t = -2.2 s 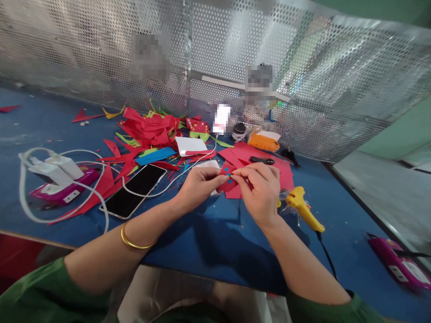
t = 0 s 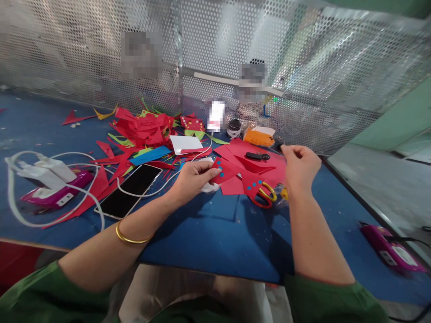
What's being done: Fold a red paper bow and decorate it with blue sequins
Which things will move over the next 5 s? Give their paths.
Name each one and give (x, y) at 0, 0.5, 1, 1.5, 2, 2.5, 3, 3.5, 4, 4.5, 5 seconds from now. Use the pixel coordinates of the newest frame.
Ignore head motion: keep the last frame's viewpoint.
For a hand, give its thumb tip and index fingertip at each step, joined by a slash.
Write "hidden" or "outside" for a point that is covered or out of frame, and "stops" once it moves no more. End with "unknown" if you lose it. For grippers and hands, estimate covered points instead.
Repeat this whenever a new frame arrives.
red paper bow with blue sequins: (236, 173) (234, 155) (221, 157) (213, 151) (208, 149) (220, 155) (234, 164) (261, 151) (236, 152) (244, 158) (229, 170)
left hand: (221, 170)/(216, 181) (211, 153)/(214, 166) (227, 174)/(222, 182) (224, 168)/(220, 177) (217, 165)/(215, 172) (223, 172)/(219, 182) (211, 153)/(213, 171) (200, 146)/(207, 161) (206, 149)/(203, 161) (206, 152)/(196, 151) (217, 155)/(210, 172)
right hand: (281, 146)/(284, 150) (248, 161)/(249, 159) (244, 159)/(240, 158) (224, 170)/(231, 184) (240, 160)/(243, 177) (237, 164)/(242, 174) (236, 166)/(235, 170) (248, 166)/(237, 164) (245, 168)/(233, 167) (253, 158)/(247, 159) (238, 170)/(234, 168)

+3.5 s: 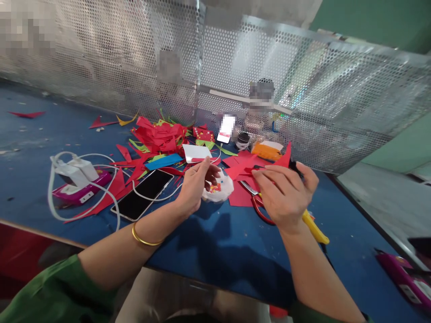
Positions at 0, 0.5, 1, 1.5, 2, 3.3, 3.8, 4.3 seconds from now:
red paper bow with blue sequins: (273, 166) (249, 165) (256, 170) (241, 181) (238, 192) (252, 180) (241, 178) (237, 173)
left hand: (216, 156)/(220, 171) (222, 160)/(217, 171) (221, 163)/(212, 161) (232, 166)/(223, 181) (214, 157)/(214, 171) (234, 175)/(228, 173) (228, 171)/(224, 183) (241, 184)/(235, 187)
right hand: (260, 179)/(249, 176) (256, 180)/(244, 179) (265, 171)/(259, 172) (249, 181)/(245, 180) (250, 189)/(249, 191) (256, 176)/(256, 175) (271, 168)/(263, 168) (247, 181)/(247, 187)

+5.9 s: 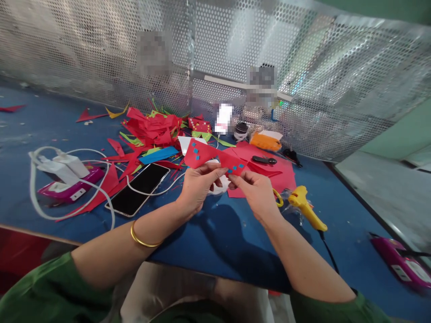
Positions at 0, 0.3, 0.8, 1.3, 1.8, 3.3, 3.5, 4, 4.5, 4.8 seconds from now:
red paper bow with blue sequins: (215, 157) (206, 152) (229, 166) (235, 166) (234, 168) (177, 119) stops
left hand: (227, 168)/(223, 170) (221, 161)/(216, 164) (241, 184)/(235, 184) (227, 162)/(223, 173) (225, 157)/(217, 170) (171, 107)/(175, 107) (205, 111)/(202, 114) (258, 193)/(263, 177) (262, 245)/(275, 227) (280, 292)/(302, 237)
right hand: (228, 175)/(232, 184) (242, 171)/(243, 182) (242, 172)/(242, 170) (245, 173)/(245, 172) (244, 174)/(244, 174) (241, 185)/(237, 184) (243, 183)/(240, 190) (283, 165)/(273, 169) (243, 297)/(231, 218) (302, 223)/(251, 202)

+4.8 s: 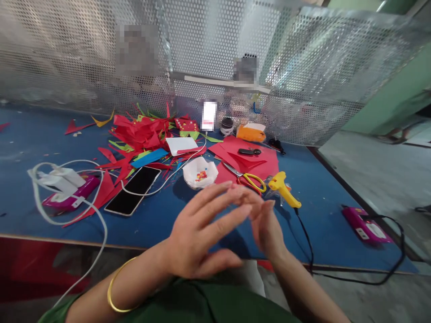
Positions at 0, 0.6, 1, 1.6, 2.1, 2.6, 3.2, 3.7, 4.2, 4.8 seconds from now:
plain red paper piece: (227, 176) (227, 176) (228, 175) (228, 196) (221, 200) (227, 209) (225, 207) (214, 196) (214, 197) (213, 200)
red and yellow scissors: (249, 179) (244, 178) (242, 179) (238, 174) (243, 176) stops
white paper bowl of sequins: (200, 173) (200, 173) (200, 173) (200, 173) (200, 173) (200, 173) (200, 173) (200, 173) (184, 168) (193, 177)
left hand: (241, 252)/(255, 211) (220, 191)/(224, 190) (224, 189)/(226, 192) (205, 209)/(209, 212) (208, 216)/(209, 209) (193, 189)/(192, 190) (212, 222)/(215, 201) (189, 199)/(201, 194) (179, 185)/(187, 185) (185, 191)/(193, 185)
right hand: (264, 202)/(229, 191) (252, 184)/(250, 181) (251, 186)/(250, 179) (248, 179)/(248, 173) (232, 215)/(225, 207) (253, 217)/(238, 210) (252, 216)/(235, 211) (235, 205)/(223, 202) (233, 201)/(221, 198) (230, 202)/(216, 196)

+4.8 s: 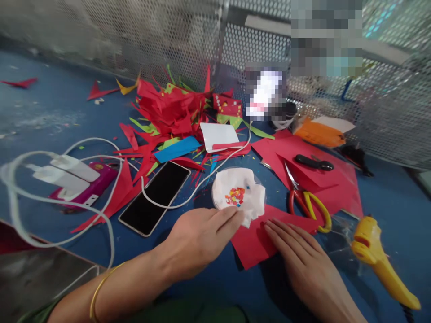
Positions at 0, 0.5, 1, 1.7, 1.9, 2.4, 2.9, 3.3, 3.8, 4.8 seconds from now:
plain red paper piece: (263, 236) (274, 252) stops
narrow blue paper strip: hidden hidden hidden hidden hidden hidden hidden hidden (188, 151) (269, 174)
white paper bowl of sequins: (238, 195) (246, 200) stops
left hand: (230, 226)/(241, 214) (218, 193)/(212, 199) (218, 166)/(211, 156) (178, 148)/(173, 138) (180, 151)/(176, 141) unknown
right hand: (290, 249)/(265, 229) (315, 271)/(309, 272) (295, 264)/(293, 262) (285, 265)/(285, 263) (283, 262)/(284, 261) (280, 261)/(284, 262) (277, 261)/(282, 260) (279, 263)/(282, 260) (276, 262)/(278, 256) (328, 264)/(309, 242)

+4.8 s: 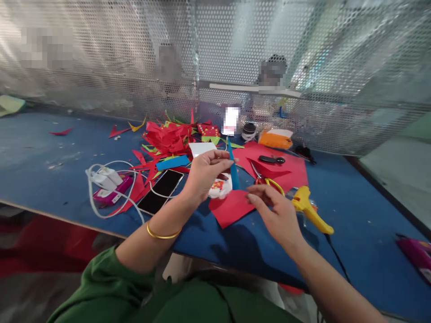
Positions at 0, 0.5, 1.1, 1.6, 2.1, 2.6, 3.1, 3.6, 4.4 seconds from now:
red and yellow scissors: (265, 182) (265, 182) (261, 183) (261, 181) (254, 181) (261, 181) stops
narrow blue paper strip: (233, 168) (233, 174) (189, 139) (199, 160) (199, 160) (199, 160) (199, 160) (199, 160) hidden
wide blue paper sheet: (172, 162) (172, 162) (172, 162) (176, 163) (175, 147) (194, 149) (265, 197) (286, 212) (273, 213)
yellow hot glue gun: (309, 209) (309, 209) (309, 209) (309, 209) (309, 209) (309, 209) (307, 206) (322, 206) (340, 220)
left hand: (234, 161)/(229, 158) (238, 182)/(233, 185) (193, 151)/(193, 153) (172, 165)/(170, 162) (170, 149)/(170, 149) (189, 152)/(186, 149) (244, 194)/(244, 196) (270, 207)/(272, 211) (261, 211)/(258, 211)
right hand: (248, 195)/(247, 193) (251, 186)/(247, 187) (268, 189)/(268, 183) (266, 189)/(270, 182) (262, 184)/(261, 184) (294, 214)/(329, 198) (298, 212)/(314, 207) (310, 211)/(327, 206) (282, 199)/(280, 202)

